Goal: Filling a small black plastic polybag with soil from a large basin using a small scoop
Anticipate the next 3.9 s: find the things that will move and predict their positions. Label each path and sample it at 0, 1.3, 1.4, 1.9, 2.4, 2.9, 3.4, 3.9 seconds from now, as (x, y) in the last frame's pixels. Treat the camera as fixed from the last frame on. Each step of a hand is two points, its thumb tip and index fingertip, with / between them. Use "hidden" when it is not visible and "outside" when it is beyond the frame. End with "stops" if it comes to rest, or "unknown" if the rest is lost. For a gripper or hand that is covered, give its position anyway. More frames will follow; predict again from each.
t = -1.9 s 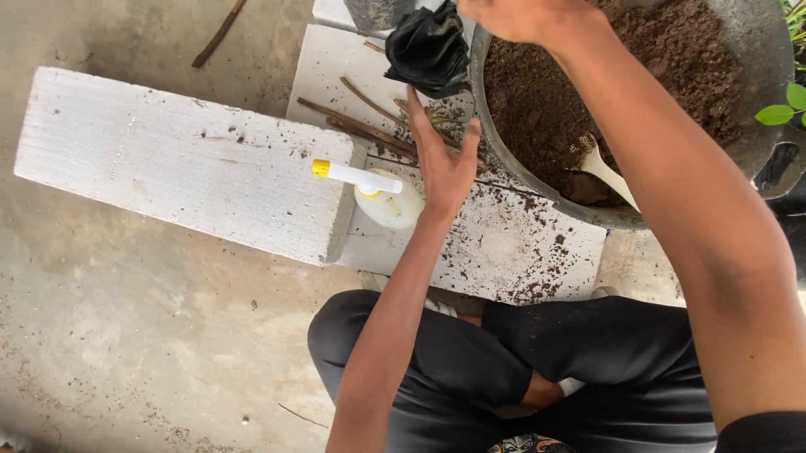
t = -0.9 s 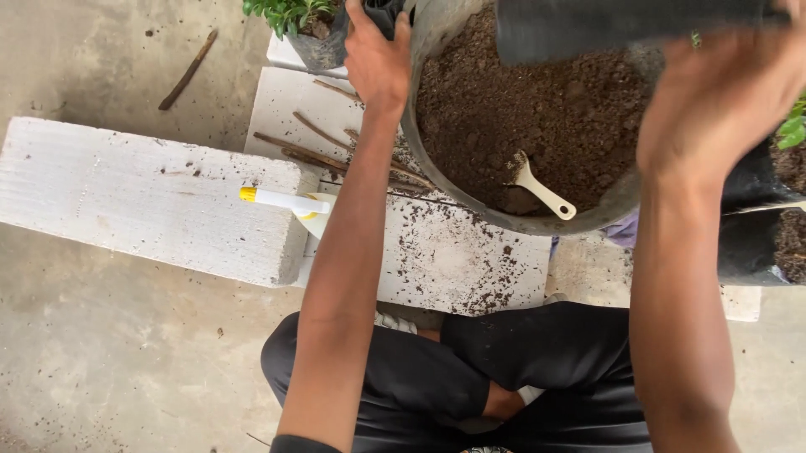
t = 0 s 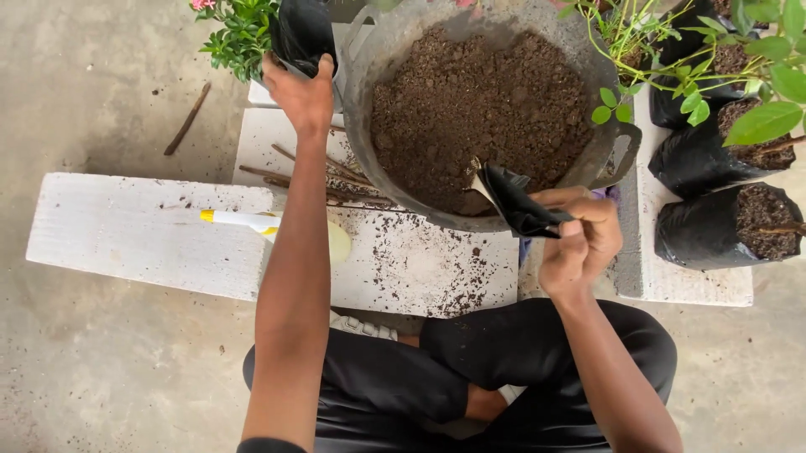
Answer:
small black plastic polybag: (519, 204) (485, 375) (486, 385) (493, 351) (489, 371) (485, 387) (491, 367) (444, 368)
bundle of folded black polybags: (302, 33) (207, 296) stops
left hand: (325, 61)/(272, 53) (432, 359)/(419, 368) (428, 354)/(422, 363) (435, 356)/(440, 361) (419, 347)/(438, 360) (397, 365)/(405, 389) (479, 385)/(468, 336) (411, 333)/(398, 299)
right hand: (570, 220)/(565, 218) (547, 369)/(528, 355) (552, 392)/(535, 366) (551, 339)/(535, 362) (551, 340)/(537, 366) (553, 340)/(552, 381) (530, 337)/(498, 334) (496, 398)/(486, 417)

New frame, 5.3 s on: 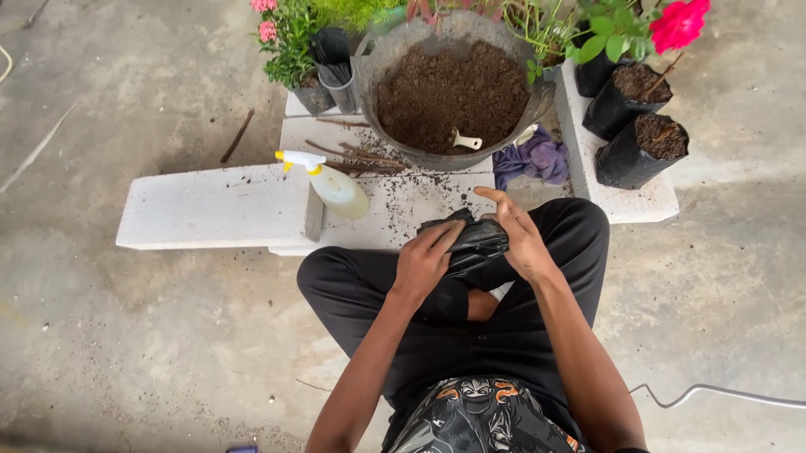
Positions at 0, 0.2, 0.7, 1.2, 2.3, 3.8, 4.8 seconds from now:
small black plastic polybag: (466, 242) (455, 228) (455, 231) (469, 237) (453, 204) (386, 178) (392, 183)
small cream plastic scoop: (465, 141) (465, 141) (465, 141) (465, 141) (465, 141) (443, 129) (448, 119)
left hand: (445, 240)/(459, 216) (432, 227)/(440, 200) (418, 229)/(421, 201) (426, 234)/(432, 209) (434, 223)/(430, 211) (359, 167)/(392, 165) (352, 181)/(378, 167)
right hand: (500, 206)/(476, 194) (494, 223)/(489, 197) (494, 225)/(491, 197) (508, 210)/(495, 189) (451, 237)/(463, 196) (444, 126)/(455, 127) (471, 125)/(467, 123)

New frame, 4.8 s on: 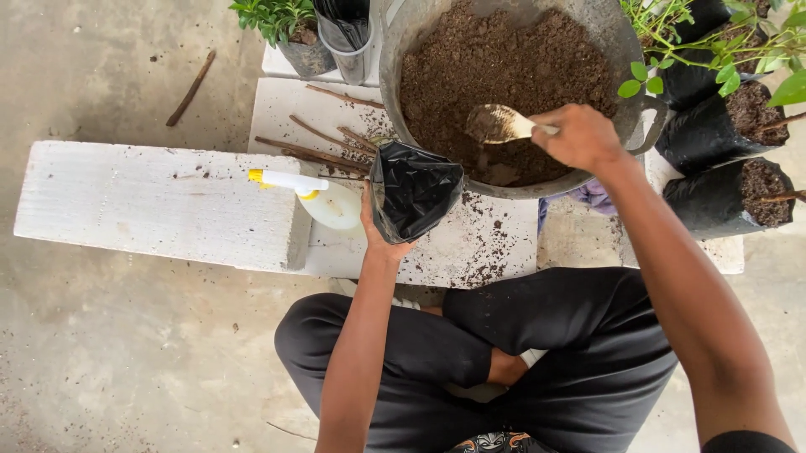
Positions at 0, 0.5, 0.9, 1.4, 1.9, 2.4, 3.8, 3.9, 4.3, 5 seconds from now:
small black plastic polybag: (414, 191) (439, 206) (436, 213) (442, 219) (420, 210) (425, 211) (436, 206) (439, 207) (434, 204) (432, 206)
small cream plastic scoop: (514, 125) (513, 144) (480, 201) (467, 219) (527, 110) (473, 130) (452, 209) (452, 207) (470, 192) (477, 116)
left hand: (362, 187)/(396, 165) (393, 198)/(426, 183) (394, 202)/(431, 186) (396, 197)/(430, 186) (377, 195)/(397, 178) (381, 197)/(398, 178) (390, 189)/(421, 178) (389, 190)/(419, 178) (386, 189)/(411, 175) (386, 185)/(412, 171)
right hand: (541, 134)/(532, 126) (555, 145)/(540, 128) (528, 204)/(508, 175) (502, 224)/(496, 233) (554, 132)/(558, 128) (491, 136)/(490, 138) (488, 214)/(478, 192) (489, 209)/(476, 197) (517, 185)/(504, 186) (497, 128)/(501, 127)

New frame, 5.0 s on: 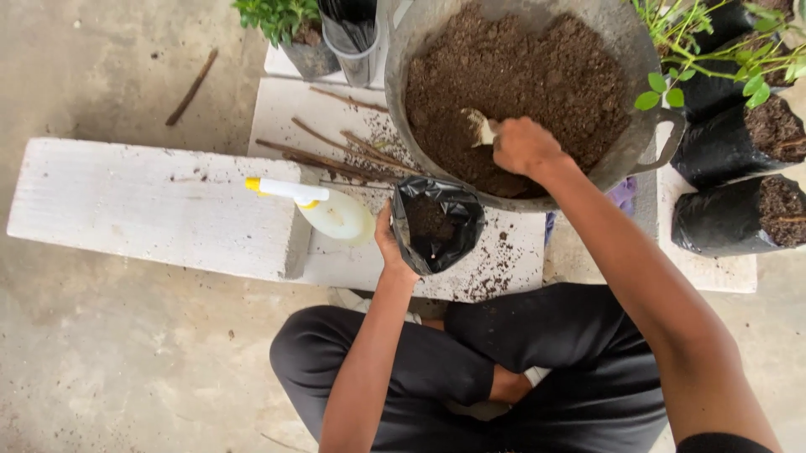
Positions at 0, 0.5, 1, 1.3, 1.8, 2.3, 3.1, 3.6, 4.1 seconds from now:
small black plastic polybag: (437, 223) (443, 225) (450, 227) (451, 228) (466, 236) (481, 243) (491, 256) (488, 266) (484, 260)
small cream plastic scoop: (486, 130) (505, 138) (501, 189) (484, 199) (488, 237) (488, 251) (507, 279) (496, 263) (500, 282)
left hand: (391, 200)/(417, 186) (393, 201)/(420, 187) (399, 204)/(432, 192) (399, 205)/(435, 193) (421, 207)/(441, 203) (455, 226)/(445, 223) (461, 261)/(448, 258) (452, 272)/(448, 297) (448, 251)/(442, 250)
right hand: (507, 143)/(510, 141) (531, 145)/(512, 131) (539, 196)/(512, 169) (537, 232)/(517, 197) (517, 251)/(497, 231) (517, 267)/(508, 266) (530, 289)/(527, 309) (519, 271)/(519, 296) (524, 290)/(525, 314)

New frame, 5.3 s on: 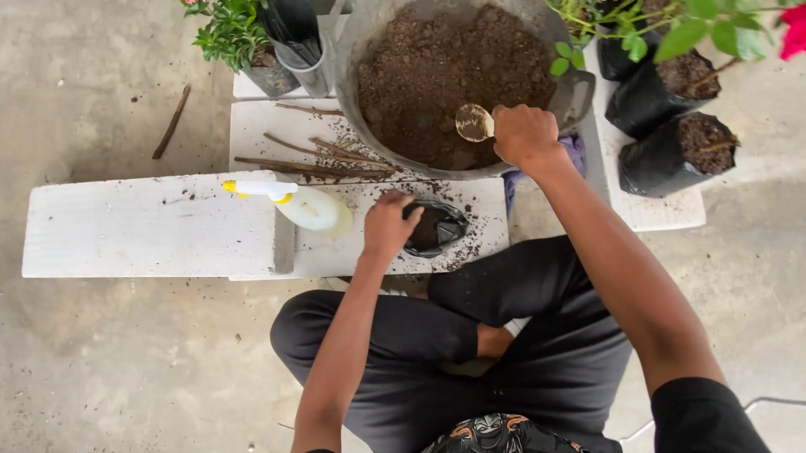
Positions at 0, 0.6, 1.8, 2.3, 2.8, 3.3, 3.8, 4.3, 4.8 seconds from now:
small black plastic polybag: (433, 228) (428, 230) (437, 232) (441, 221) (450, 229) stops
small cream plastic scoop: (486, 123) (464, 96) (496, 145) (478, 219) (457, 237) (457, 223) (471, 244) (464, 234) (518, 126)
left hand: (421, 208)/(412, 196) (415, 204)/(414, 202) (419, 227)/(405, 208) (423, 233)/(405, 228) (419, 238)/(416, 260) (419, 236)/(417, 261) (419, 236)/(416, 260) (419, 231)/(418, 253) (422, 212)/(412, 220)
right hand: (500, 134)/(505, 122) (482, 108)/(484, 109) (530, 154)/(513, 138) (501, 239)/(487, 224) (482, 250)/(477, 241) (480, 233)/(485, 239) (495, 251)/(499, 261) (486, 237)/(491, 240) (532, 140)/(533, 132)

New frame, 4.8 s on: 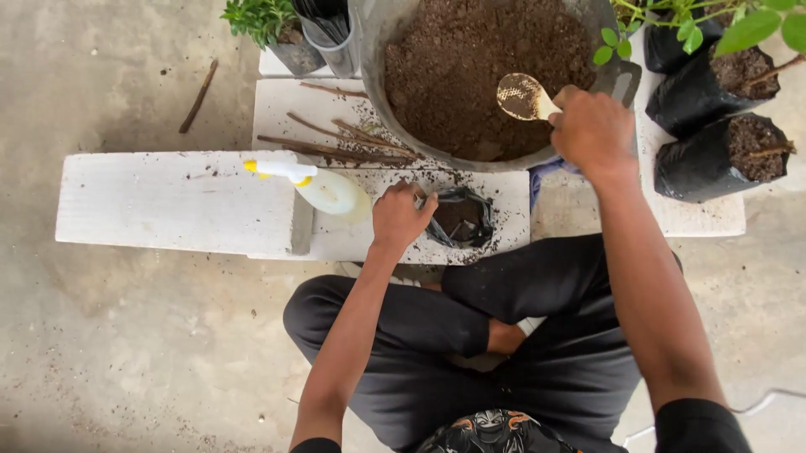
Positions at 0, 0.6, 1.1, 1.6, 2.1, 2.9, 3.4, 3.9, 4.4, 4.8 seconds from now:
small black plastic polybag: (458, 218) (453, 201) (453, 201) (453, 201) (453, 201) (456, 193) (454, 194) (448, 203) stops
small cream plastic scoop: (538, 103) (463, 87) (459, 76) (500, 140) (479, 190) (468, 200) (481, 200) (508, 174) (483, 46) (464, 91)
left hand: (429, 192)/(418, 199) (430, 151)/(405, 118) (426, 156)/(401, 123) (420, 165)/(408, 147) (440, 198)/(405, 193) (437, 220)/(421, 186) (435, 221)/(417, 186) (430, 167)/(398, 137) (440, 151)/(413, 122) (440, 152)/(418, 126)
right hand: (552, 119)/(554, 110) (477, 96)/(490, 99) (477, 82)/(475, 72) (525, 149)/(513, 129) (501, 205)/(502, 205) (495, 203)/(492, 202) (500, 203)/(510, 213) (536, 173)/(533, 170) (512, 70)/(497, 36) (479, 94)/(488, 95)

